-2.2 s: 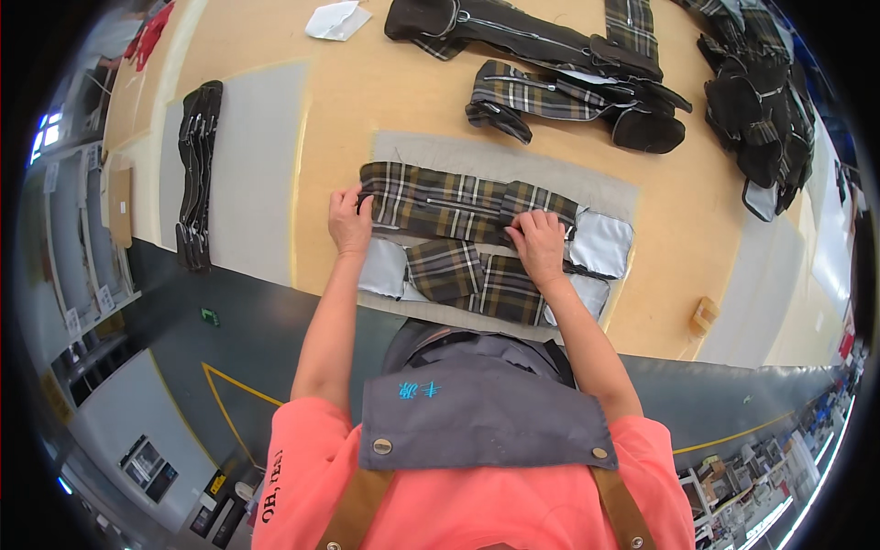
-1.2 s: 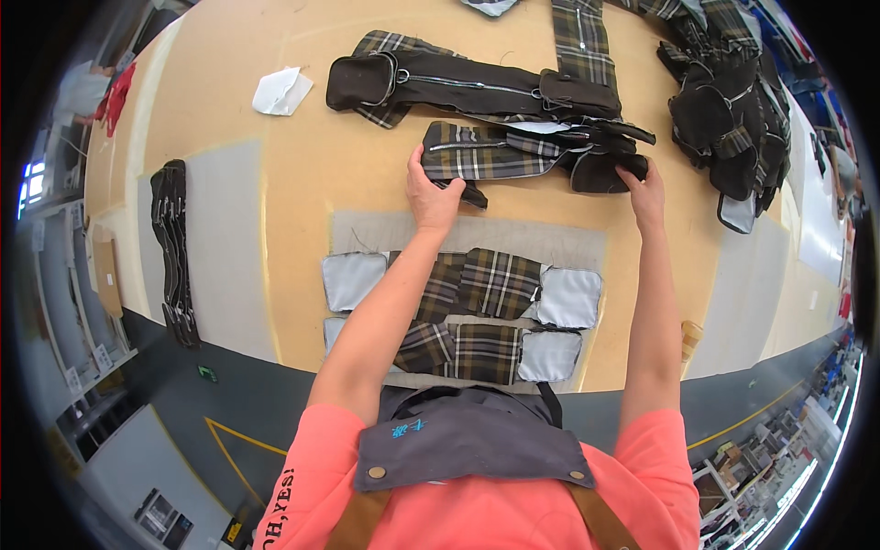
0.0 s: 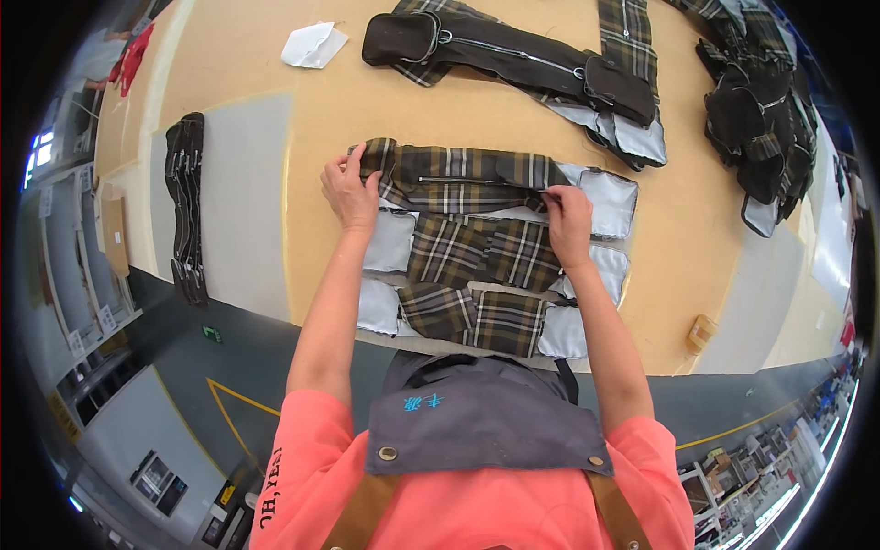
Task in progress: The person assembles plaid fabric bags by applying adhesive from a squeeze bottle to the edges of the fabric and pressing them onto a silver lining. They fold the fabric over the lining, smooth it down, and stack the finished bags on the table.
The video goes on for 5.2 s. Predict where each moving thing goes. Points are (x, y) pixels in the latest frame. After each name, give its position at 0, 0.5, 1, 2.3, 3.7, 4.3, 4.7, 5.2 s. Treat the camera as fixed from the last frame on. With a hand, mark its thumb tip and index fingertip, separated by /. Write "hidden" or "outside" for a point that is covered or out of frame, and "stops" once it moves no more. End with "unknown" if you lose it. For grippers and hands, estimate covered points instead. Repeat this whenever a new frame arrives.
plaid fabric bag panel with silver lining: (512, 56) (512, 56) (512, 56) (508, 21) (511, 106) (533, 102) stops
plaid fabric bag panel with silver lining: (467, 16) (467, 16) (467, 16) (467, 16) (467, 16) (530, 38) (521, 47) (529, 48)
left hand: (377, 176)/(361, 146) (368, 166)/(361, 158) (377, 174)/(369, 176) (456, 54)/(437, 19) (460, 119)/(460, 119) (429, 33)/(399, 8) (394, 43)/(387, 29) (512, 66)/(498, 49)
right hand: (545, 198)/(551, 193) (616, 205)/(617, 196) (508, 213)/(515, 198) (649, 24)/(632, 2) (559, 124)/(560, 122) (647, 88)/(652, 76) (606, 65)/(611, 63) (574, 72)/(580, 60)

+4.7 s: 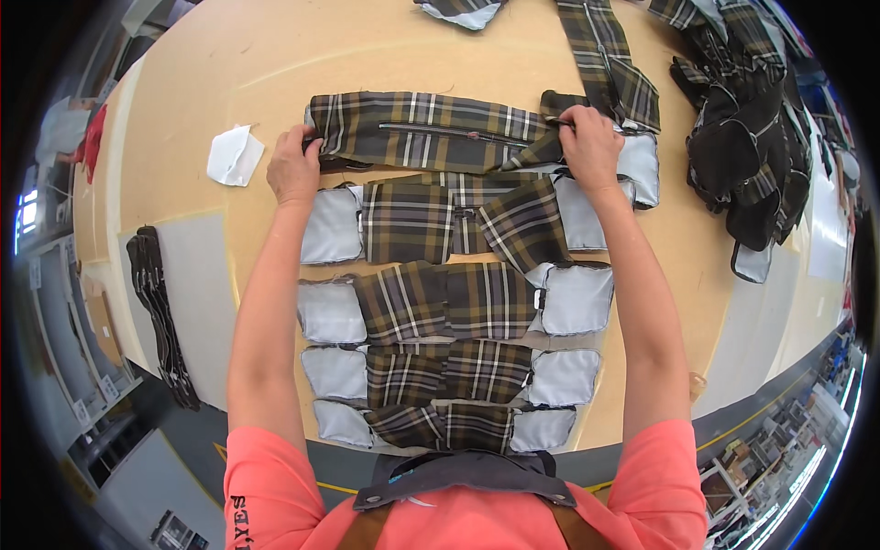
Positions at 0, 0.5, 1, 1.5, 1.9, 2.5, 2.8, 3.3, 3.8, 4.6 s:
plaid fabric bag panel with silver lining: (451, 133) (461, 136) (475, 138) (468, 141) (453, 143) (460, 144) (452, 145) stops
plaid fabric bag panel with silver lining: (606, 60) (606, 60) (629, 79) (630, 87) stops
squeeze bottle of amber glue: (697, 385) (697, 385) (697, 385) (697, 385) (694, 384) (754, 313) (695, 199) (627, 154) (624, 146) (703, 230)
left hand: (317, 141)/(306, 125) (445, 161)/(425, 141) (542, 231)/(550, 217) (425, 143)/(414, 108) (382, 151)/(363, 125) (488, 161)/(477, 118) (521, 182)/(529, 152) (515, 176)/(521, 152) (516, 176)/(522, 152) (530, 258)/(539, 239)
right hand: (563, 123)/(569, 118) (521, 153)/(528, 135) (654, 153)/(648, 129) (723, 351)/(741, 344) (685, 379)/(702, 374) (762, 342)/(757, 297) (714, 218)/(698, 186) (634, 160)/(646, 145) (627, 156)/(644, 138) (728, 244)/(701, 211)

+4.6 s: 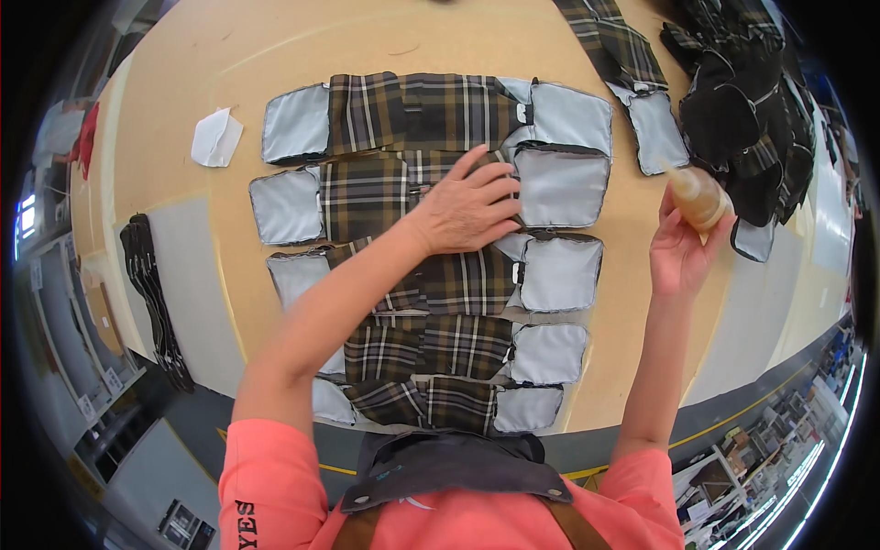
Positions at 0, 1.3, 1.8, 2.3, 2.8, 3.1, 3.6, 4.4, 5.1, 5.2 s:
plaid fabric bag panel with silver lining: (424, 195) (408, 197) (400, 192) stops
squeeze bottle of amber glue: (698, 198) (629, 220) (605, 304) (588, 304) (647, 350) (585, 382) (576, 377) (578, 376) (600, 425) (578, 438)
left hand: (511, 227)/(520, 207) (465, 218)/(479, 205) (481, 298)/(491, 286) (480, 304)/(490, 290) (494, 362)/(510, 352) (480, 362)/(495, 346) (476, 360)/(489, 346) (463, 388)/(475, 379) (473, 413)/(484, 402) (464, 409)/(475, 399)
right hand: (728, 219)/(698, 181) (665, 237)/(637, 203) (615, 316)/(634, 276) (580, 318)/(623, 273) (674, 352)/(651, 313) (592, 396)/(617, 352) (575, 391)/(607, 347) (592, 373)/(599, 345) (625, 416)/(608, 386) (599, 436)/(599, 401)

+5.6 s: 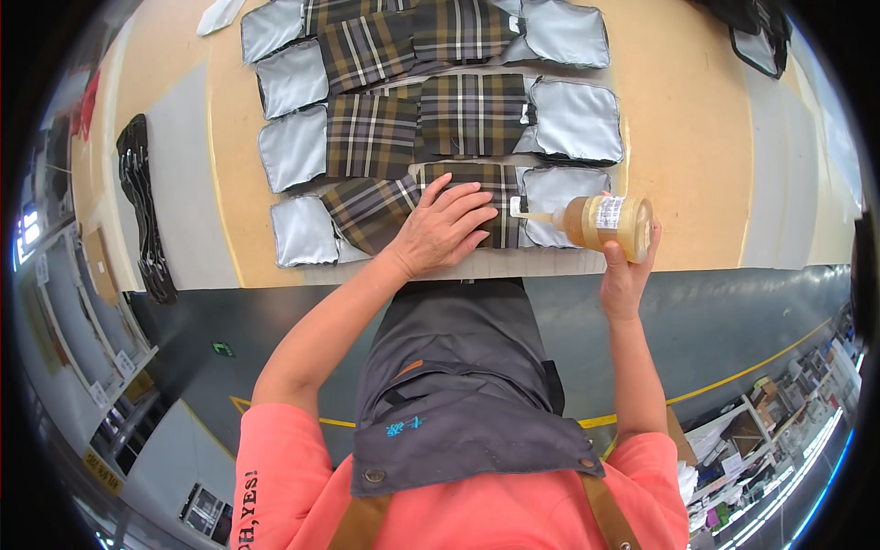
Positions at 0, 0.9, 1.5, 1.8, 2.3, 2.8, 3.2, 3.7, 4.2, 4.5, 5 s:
squeeze bottle of amber glue: (606, 224) (650, 203) (417, 190) (414, 200) (420, 194) (447, 50) (413, 70) (401, 74) (411, 69) outside (418, 6)
left hand: (481, 234)/(493, 213) (393, 236)/(352, 209) (452, 248)/(425, 213) (450, 246)/(420, 207) (449, 244)/(421, 206) (432, 145)/(378, 114) (453, 158)/(406, 124) (453, 159)/(409, 125) (458, 158)/(414, 123) (416, 61)/(357, 42) (453, 82)/(403, 55)
right hand: (609, 240)/(635, 202) (686, 219)/(632, 174) (417, 207)/(445, 154) (411, 219)/(438, 159) (428, 195)/(438, 161) (468, 35)/(452, 30) (409, 73)/(437, 40) (392, 87)/(421, 38) (428, 43)/(419, 47) outside (414, 3)/outside

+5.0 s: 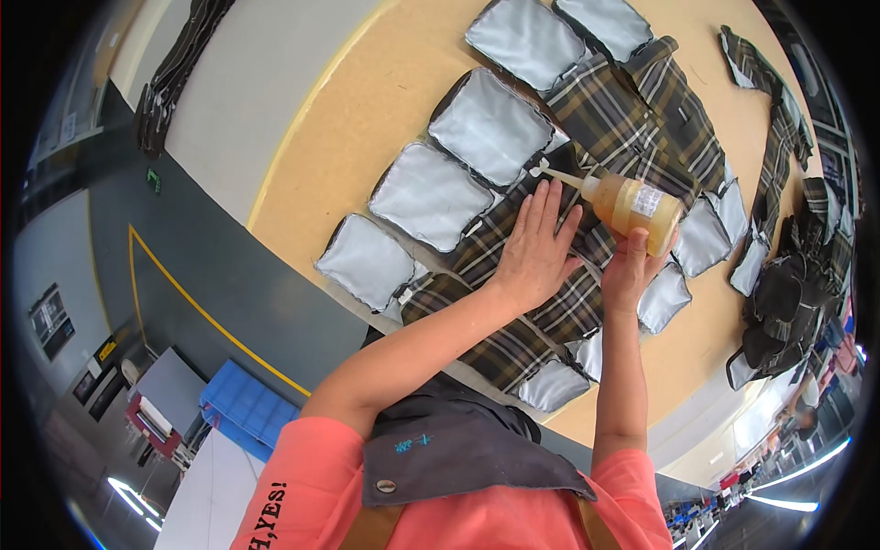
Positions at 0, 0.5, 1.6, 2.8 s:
squeeze bottle of amber glue: (634, 210) (646, 208) (748, 94) (699, 90)
left hand: (579, 263)/(577, 208) (578, 267)/(578, 212) (623, 152)/(616, 98) (626, 185)/(615, 125)
right hand: (641, 229)/(660, 202) (645, 233)/(660, 205) (732, 148)/(712, 118) (684, 142)/(688, 131)

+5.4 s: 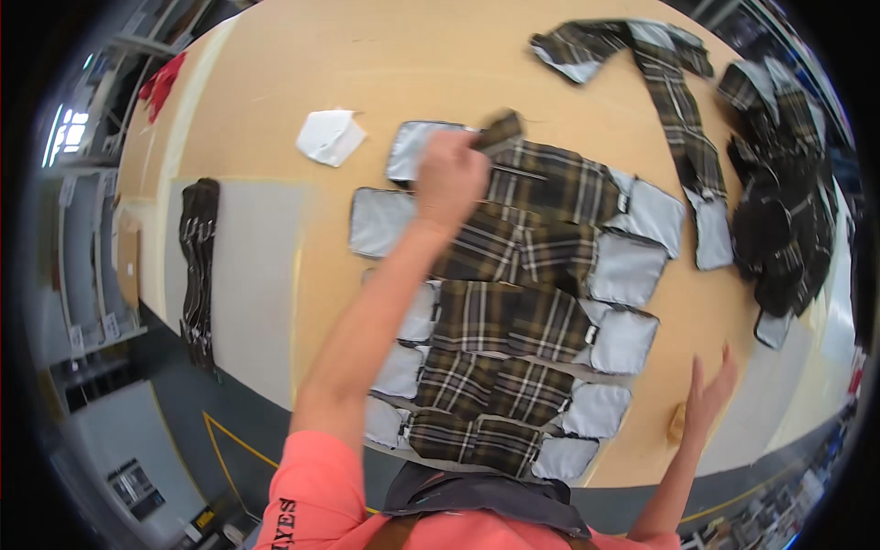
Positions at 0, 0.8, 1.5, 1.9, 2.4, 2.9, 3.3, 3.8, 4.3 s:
plaid fabric bag panel with silver lining: (495, 386) (495, 386) (495, 386) (495, 386) (495, 386) (495, 386) (495, 386) (495, 382) (485, 367)
left hand: (471, 151)/(472, 139) (511, 264)/(499, 228) (381, 208)/(379, 182) (361, 237)/(356, 210) (498, 342)/(503, 323) (467, 333)/(475, 325) (331, 302)/(334, 293) (451, 362)/(454, 352) (464, 384)/(474, 369)
right hand: (700, 361)/(728, 345) (676, 221)/(676, 218) (573, 265)/(574, 247) (658, 282)/(671, 270) (614, 305)/(635, 283) (623, 266)/(631, 245) (547, 329)/(562, 308) (648, 346)/(652, 338) (489, 394)/(494, 390)

